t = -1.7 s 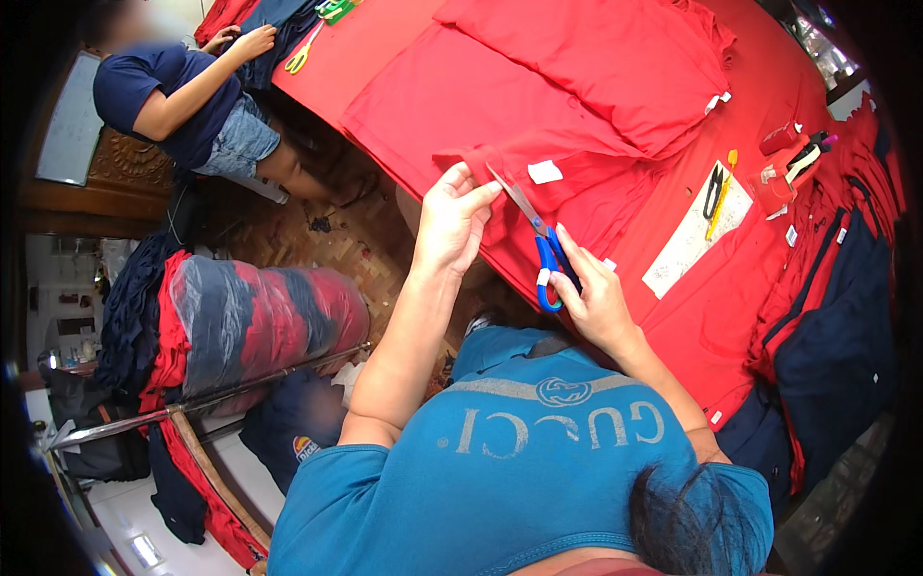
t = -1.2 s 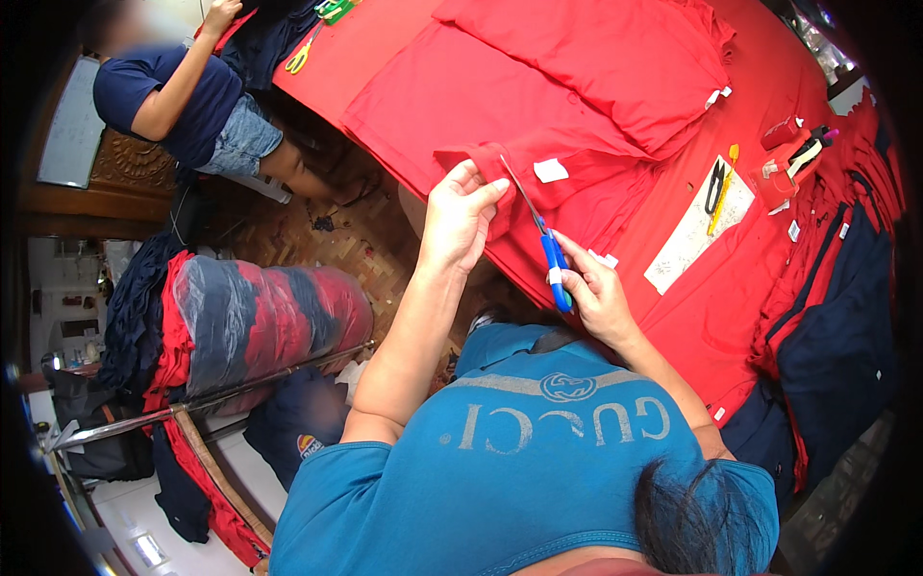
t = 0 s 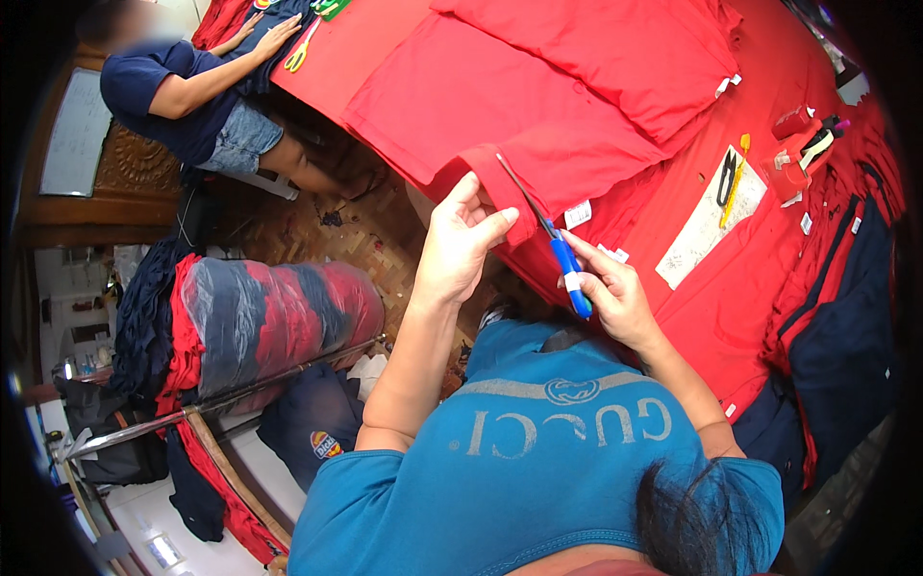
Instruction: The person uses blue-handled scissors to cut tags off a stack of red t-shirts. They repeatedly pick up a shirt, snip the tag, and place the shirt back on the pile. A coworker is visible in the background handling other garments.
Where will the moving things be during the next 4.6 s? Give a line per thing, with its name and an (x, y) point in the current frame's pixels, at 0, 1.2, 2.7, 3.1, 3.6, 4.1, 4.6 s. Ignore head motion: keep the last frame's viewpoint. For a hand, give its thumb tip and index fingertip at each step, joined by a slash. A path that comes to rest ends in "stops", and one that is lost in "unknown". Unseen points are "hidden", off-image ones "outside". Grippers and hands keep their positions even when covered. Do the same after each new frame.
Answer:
blue-handled scissors: (552, 233) (549, 236) (569, 263) (607, 264) (582, 273) (576, 264) (571, 264)
red t-shirt: (512, 127) (507, 145) (505, 146) (505, 154) (524, 142) stops
left hand: (514, 206)/(511, 168) (499, 215)/(498, 180) (488, 206)/(509, 201) (528, 246)/(536, 244) (532, 229)/(521, 188) (533, 226)/(526, 201) (530, 229)/(525, 197)
right hand: (574, 279)/(566, 235) (577, 263)/(554, 241) (596, 308)/(587, 264) (616, 306)/(609, 255) (598, 323)/(603, 268) (593, 310)/(597, 259) (591, 312)/(591, 260)

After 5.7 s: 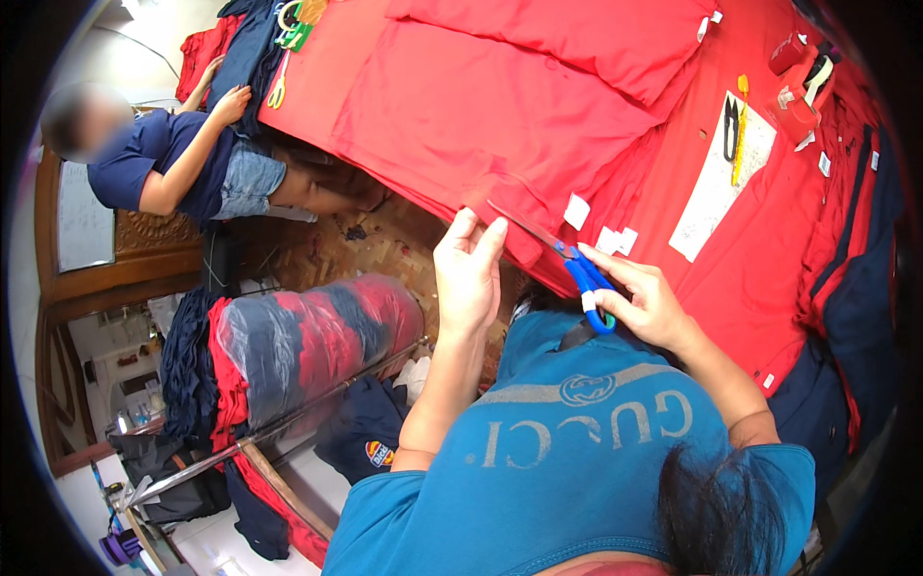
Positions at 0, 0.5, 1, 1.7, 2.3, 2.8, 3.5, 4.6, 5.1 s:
blue-handled scissors: (562, 249) (550, 246) (531, 224) (526, 218) (524, 223) (520, 164) (424, 121) (387, 133) (382, 127)
red t-shirt: (490, 137) (486, 132) (485, 129) (481, 126) (475, 128) (482, 151) (462, 116) (439, 110) (424, 101)
left hand: (505, 224)/(496, 196) (499, 225)/(482, 189) (512, 237)/(483, 183) (486, 218)/(468, 180) (478, 210)/(467, 177) (506, 227)/(503, 216) (368, 137)/(379, 150) (338, 130)/(333, 119) (333, 124)/(333, 108)
right hand: (596, 296)/(584, 244) (584, 296)/(571, 241) (571, 270)/(551, 224) (561, 260)/(544, 218) (559, 258)/(543, 216) (536, 223)/(531, 164) (446, 160)/(435, 122) (411, 156)/(400, 120) (408, 149)/(401, 123)

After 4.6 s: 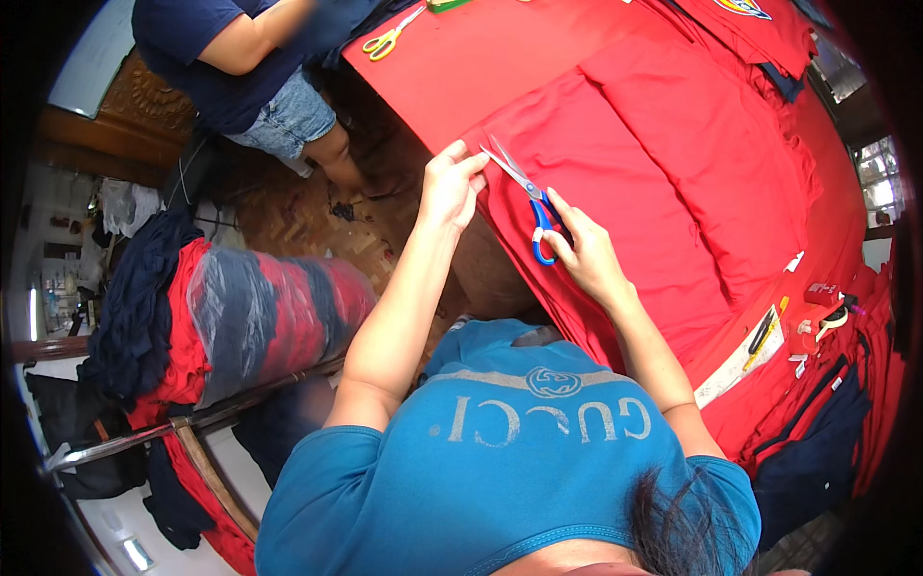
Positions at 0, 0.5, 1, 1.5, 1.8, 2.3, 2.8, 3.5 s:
blue-handled scissors: (535, 194) (536, 186) (537, 179) (543, 178) (549, 180) (570, 188) (536, 213) (532, 203)
red t-shirt: (606, 216) (609, 206) (611, 198) (617, 204) (616, 208) (604, 207) (602, 214) (602, 217)
left hand: (487, 154)/(487, 137) (496, 150)/(500, 130) (509, 164)/(505, 138) (516, 169)/(514, 147) (516, 179)/(512, 156) (492, 165)/(483, 130) (485, 163)/(482, 143) (493, 165)/(495, 143)
right hand: (548, 234)/(555, 191) (555, 229)/(555, 195) (552, 223)/(556, 181) (563, 223)/(564, 182) (568, 221)/(568, 180) (582, 234)/(579, 197) (548, 256)/(556, 213) (552, 247)/(549, 208)

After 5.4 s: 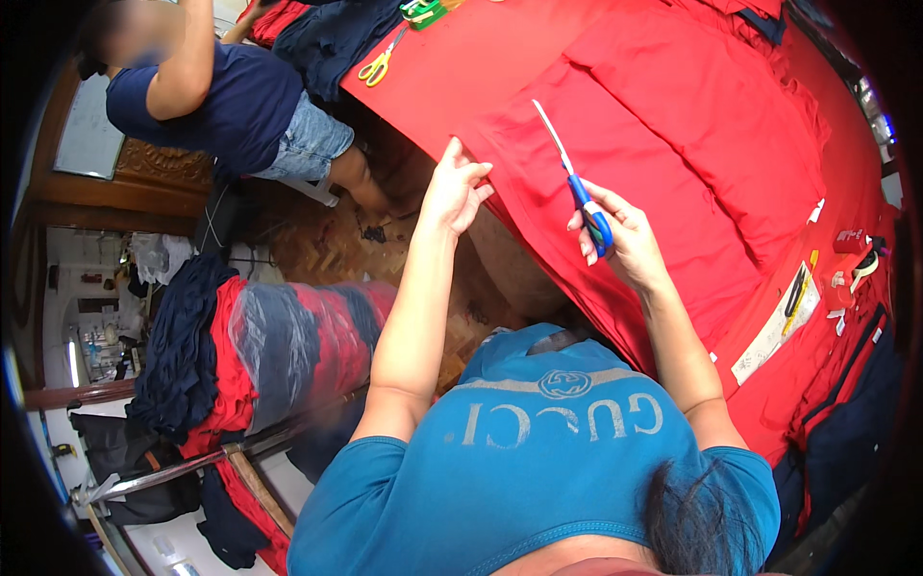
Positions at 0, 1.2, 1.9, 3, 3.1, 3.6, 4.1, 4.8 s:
blue-handled scissors: (571, 176) (548, 201) (613, 216) (678, 407) (685, 455) (713, 369) (682, 333) (734, 303)
red t-shirt: (606, 194) (612, 196) (601, 196) (614, 222) (628, 235) (628, 235) (621, 237) (636, 212)
left hand: (490, 168)/(470, 133) (508, 173)/(505, 149) (446, 160)/(432, 146) (469, 124)/(468, 112) (543, 101)/(555, 82) (632, 181)/(632, 146) (597, 318)/(602, 309) (569, 137)/(550, 131)
right hand: (591, 209)/(575, 185) (569, 243)/(564, 205) (627, 268)/(624, 219) (670, 440)/(686, 406) (678, 481)/(690, 448) (689, 409)/(713, 376) (677, 369)/(696, 337) (721, 342)/(737, 300)

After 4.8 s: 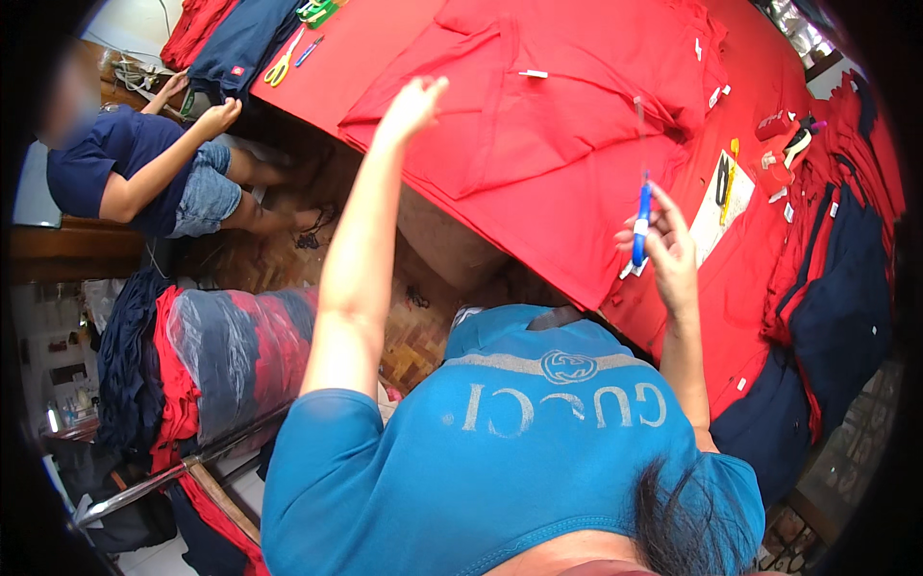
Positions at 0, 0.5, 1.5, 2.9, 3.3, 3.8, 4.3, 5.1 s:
blue-handled scissors: (645, 187) (566, 162) (560, 179) (554, 178) (552, 196) (549, 203) (545, 209) (536, 210)
red t-shirt: (519, 130) (517, 119) (546, 112) (554, 106) (550, 102) (548, 105) (536, 111) (529, 126)
left hand: (442, 80)/(430, 83) (498, 70)/(487, 84) (514, 133)/(515, 114) (540, 149)/(529, 113) (517, 157)/(509, 126) (522, 174)/(507, 135) (507, 178)/(500, 147) (503, 193)/(488, 157)
right hand: (642, 230)/(648, 186) (582, 193)/(572, 168) (578, 225)/(583, 176) (579, 225)/(573, 179) (583, 242)/(568, 199) (581, 247)/(559, 213) (577, 245)/(558, 210) (568, 251)/(553, 206)

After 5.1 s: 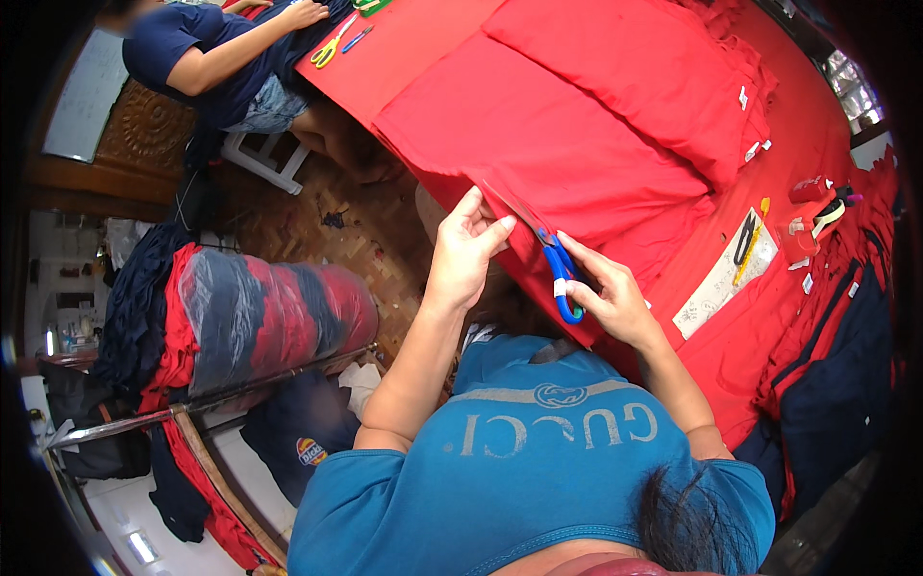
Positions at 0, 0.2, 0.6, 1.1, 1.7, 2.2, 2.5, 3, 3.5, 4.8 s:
blue-handled scissors: (547, 239) (543, 236) (541, 247) (545, 240) (486, 266) (499, 224) (541, 48) (663, 156) (644, 182) (644, 182)
red t-shirt: (545, 158) (542, 156) (537, 159) (534, 165) (531, 160) (567, 161) (549, 118) (646, 57) stops
left hand: (513, 218)/(506, 180) (516, 227)/(508, 186) (498, 220)/(495, 183) (505, 237)/(502, 211) (472, 214)/(482, 207) (519, 288)/(515, 298) (509, 265)/(504, 280) (232, 229)/(265, 160) unknown
right hand: (568, 287)/(563, 239) (566, 284)/(559, 237) (564, 290)/(558, 241) (570, 284)/(556, 243) (510, 318)/(494, 262) (526, 242)/(498, 211) (564, 64)/(534, 29) (692, 182)/(694, 159) unknown

